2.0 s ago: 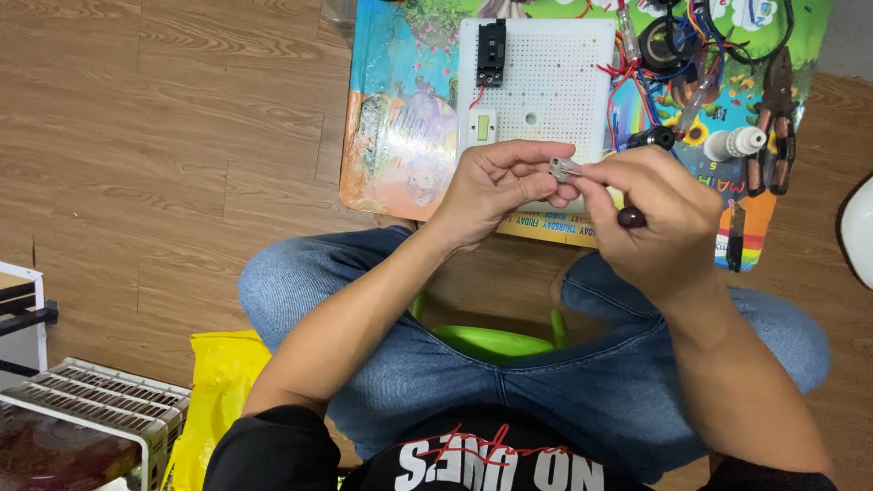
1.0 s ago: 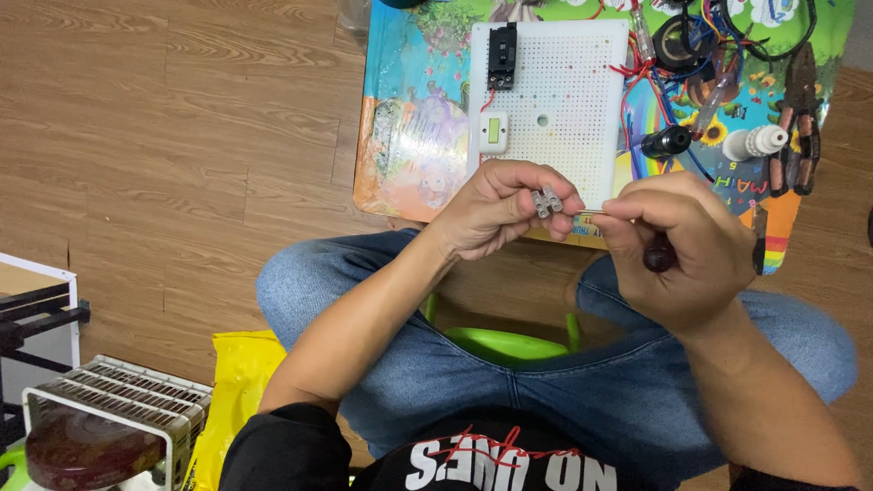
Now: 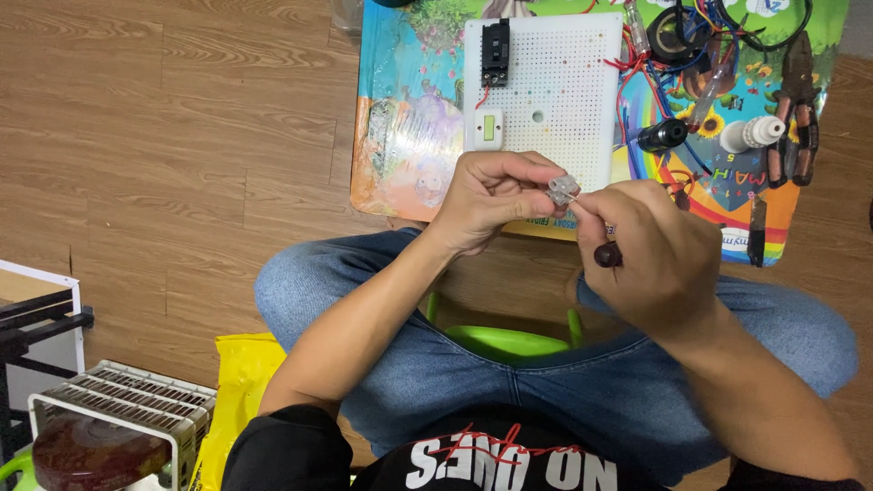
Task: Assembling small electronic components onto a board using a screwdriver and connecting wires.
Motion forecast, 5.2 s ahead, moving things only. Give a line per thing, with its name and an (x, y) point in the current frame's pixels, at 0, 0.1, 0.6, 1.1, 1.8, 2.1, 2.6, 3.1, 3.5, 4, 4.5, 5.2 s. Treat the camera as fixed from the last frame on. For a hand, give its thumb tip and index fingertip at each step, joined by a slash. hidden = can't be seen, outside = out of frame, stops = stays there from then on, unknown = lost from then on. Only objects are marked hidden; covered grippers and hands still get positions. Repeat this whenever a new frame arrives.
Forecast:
translucent plastic terminal block: (562, 190) (563, 188) (565, 167) (534, 139) (508, 108) (514, 109) (514, 110) (525, 118) stops
screwdriver with dark red handle: (608, 255) (611, 252) (615, 220) (667, 197) (620, 190) (602, 190) (590, 195) (595, 199) (590, 197) (588, 196) (575, 191) (574, 191)
small metal screw: (572, 199) (573, 198) (572, 178) (537, 156) (520, 119) (529, 126) (526, 124) (534, 130) stops
left hand: (550, 210)/(556, 177) (549, 209)/(552, 182) (560, 189)/(556, 162) (526, 156)/(530, 132) (510, 129)/(508, 92) (514, 132)/(515, 98) (516, 135)/(513, 97) (528, 140)/(520, 108) stops
right hand: (584, 199)/(589, 207) (584, 198)/(591, 203) (574, 174)/(580, 184) (612, 175)/(619, 191) (626, 194)/(642, 181) (606, 197)/(620, 190) (584, 197)/(605, 192) (582, 207)/(612, 206) (576, 209)/(588, 192) (572, 204)/(589, 193) (577, 195)/(570, 208) (575, 195)/(574, 194)

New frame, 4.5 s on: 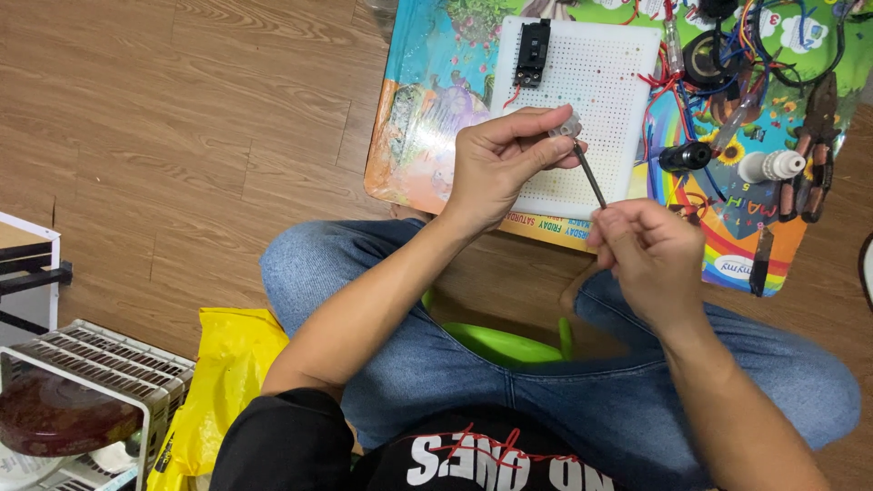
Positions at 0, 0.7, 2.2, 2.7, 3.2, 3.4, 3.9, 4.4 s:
right hand: (603, 207)/(594, 220) (601, 207)/(599, 206) (611, 205)/(593, 219) (594, 223)/(614, 216) (609, 210)/(589, 225) (599, 221)/(616, 213) (607, 209)/(588, 222) (605, 212)/(605, 218)

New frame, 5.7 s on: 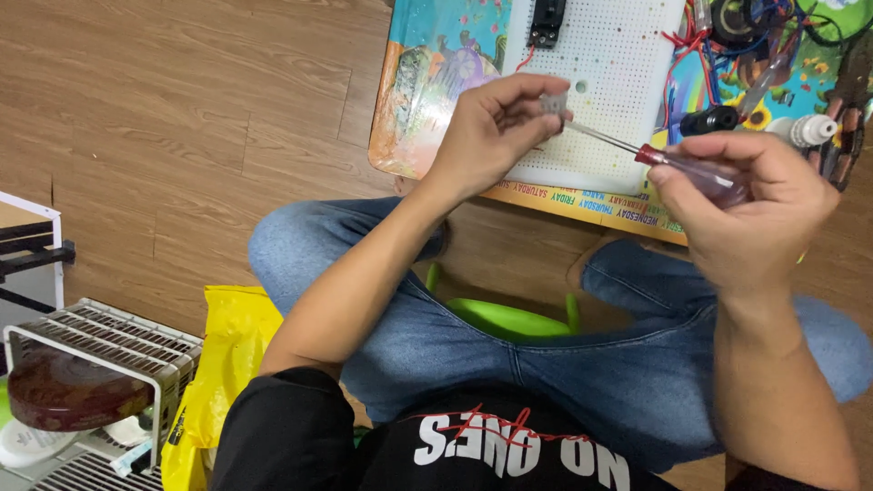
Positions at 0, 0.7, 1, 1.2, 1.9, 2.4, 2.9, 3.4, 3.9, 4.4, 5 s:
translucent plastic terminal block: (552, 104) (530, 132) (564, 139) (564, 144) (587, 129) (543, 140) (535, 146) stops
screwdriver with dark red handle: (657, 158) (697, 132) (609, 161) (606, 167) (627, 140) (571, 155) (561, 164) (557, 165) (556, 164) (595, 118) (572, 136)
left hand: (559, 126)/(566, 87) (534, 144)/(543, 124) (560, 150)/(568, 147) (559, 153)/(571, 156) (503, 163)/(505, 166) (516, 164)/(510, 149) (532, 160)/(532, 129) (535, 152)/(543, 133) stops
right hand: (660, 158)/(690, 145) (668, 132)/(667, 119) (566, 141)/(570, 134) (571, 144)/(570, 140) (592, 134)/(588, 125) (542, 147)/(547, 128) (540, 154)/(542, 138) (551, 156)/(542, 136) (552, 154)/(542, 136) (598, 119)/(604, 98) (579, 135)/(586, 116)

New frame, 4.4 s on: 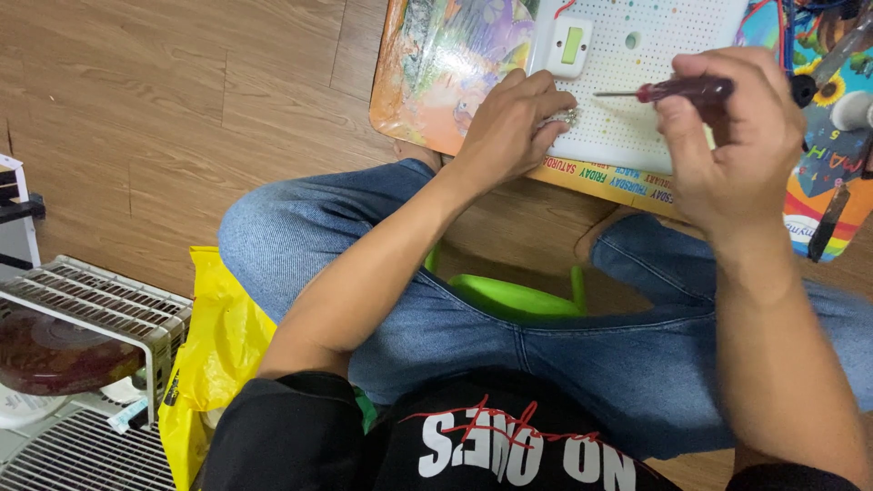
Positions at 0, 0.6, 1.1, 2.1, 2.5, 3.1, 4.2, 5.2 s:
screwdriver with dark red handle: (664, 91) (633, 114) (618, 117) (609, 122) (614, 116) (623, 113) (588, 128) hidden
left hand: (565, 124)/(572, 106) (566, 124)/(574, 106) (574, 133)/(574, 103) (569, 120)/(577, 105) (573, 126)/(576, 109) (574, 126)/(578, 109) (572, 129)/(576, 113) (556, 127)/(546, 147)
right hand: (669, 94)/(680, 65) (642, 114)/(653, 89) (615, 118)/(634, 80) (591, 127)/(616, 80) (621, 107)/(630, 67) (614, 115)/(636, 71) (638, 124)/(631, 113) (619, 136)/(615, 156)

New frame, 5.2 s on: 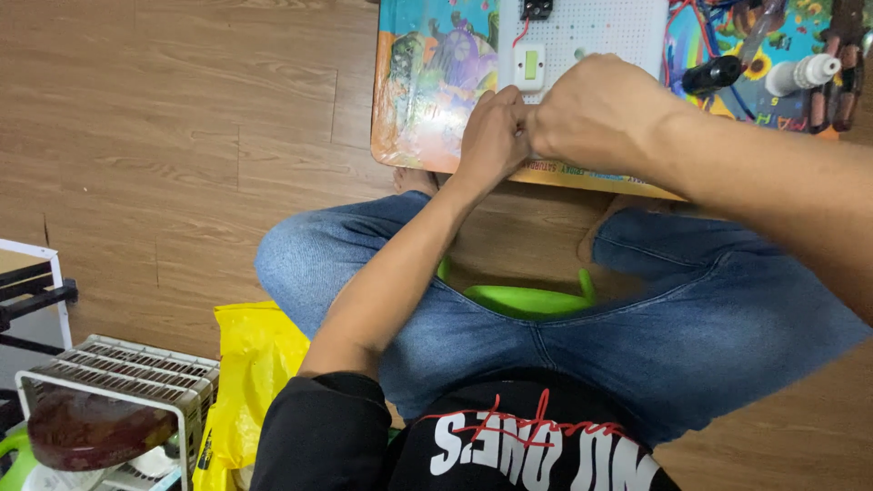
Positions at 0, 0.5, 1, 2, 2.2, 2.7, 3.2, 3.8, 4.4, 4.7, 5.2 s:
left hand: (529, 127)/(523, 145) (524, 127)/(525, 138) (533, 127)/(521, 141) (541, 125)/(552, 105) (523, 130)/(513, 140) (545, 127)/(549, 115) (547, 129)/(550, 107) (539, 127)/(543, 124) (521, 129)/(518, 142) (544, 130)/(546, 110) (548, 130)/(553, 120)
right hand: (579, 118)/(580, 135) (584, 122)/(589, 145) (589, 125)/(575, 136) (577, 116)/(584, 110) (579, 117)/(568, 127) (587, 119)/(561, 102) (561, 109)/(587, 100) (580, 116)/(560, 104) (580, 114)/(560, 119) (579, 116)/(589, 93) (566, 114)/(565, 95)

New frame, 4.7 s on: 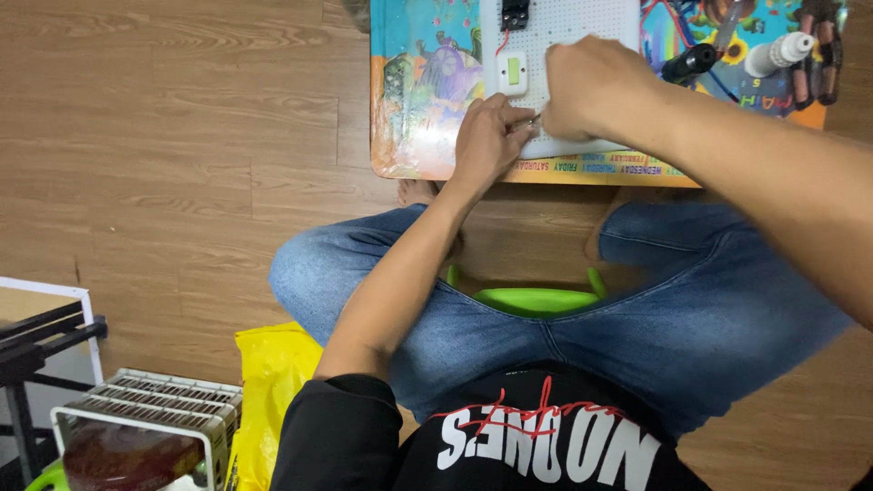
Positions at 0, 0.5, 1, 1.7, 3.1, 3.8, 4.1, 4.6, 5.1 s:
left hand: (534, 129)/(534, 110) (537, 128)/(541, 118) (515, 129)/(510, 141) (536, 125)/(541, 123) (527, 125)/(509, 130) (533, 126)/(534, 109) (535, 124)/(541, 108) (528, 125)/(544, 116) (533, 124)/(534, 109)
right hand: (561, 109)/(570, 88) (550, 109)/(548, 92) (566, 108)/(552, 114) (558, 110)/(542, 111) (566, 110)/(522, 104) (564, 110)/(558, 101) (572, 106)/(546, 102) (572, 100)/(532, 104) (553, 129)/(559, 92)

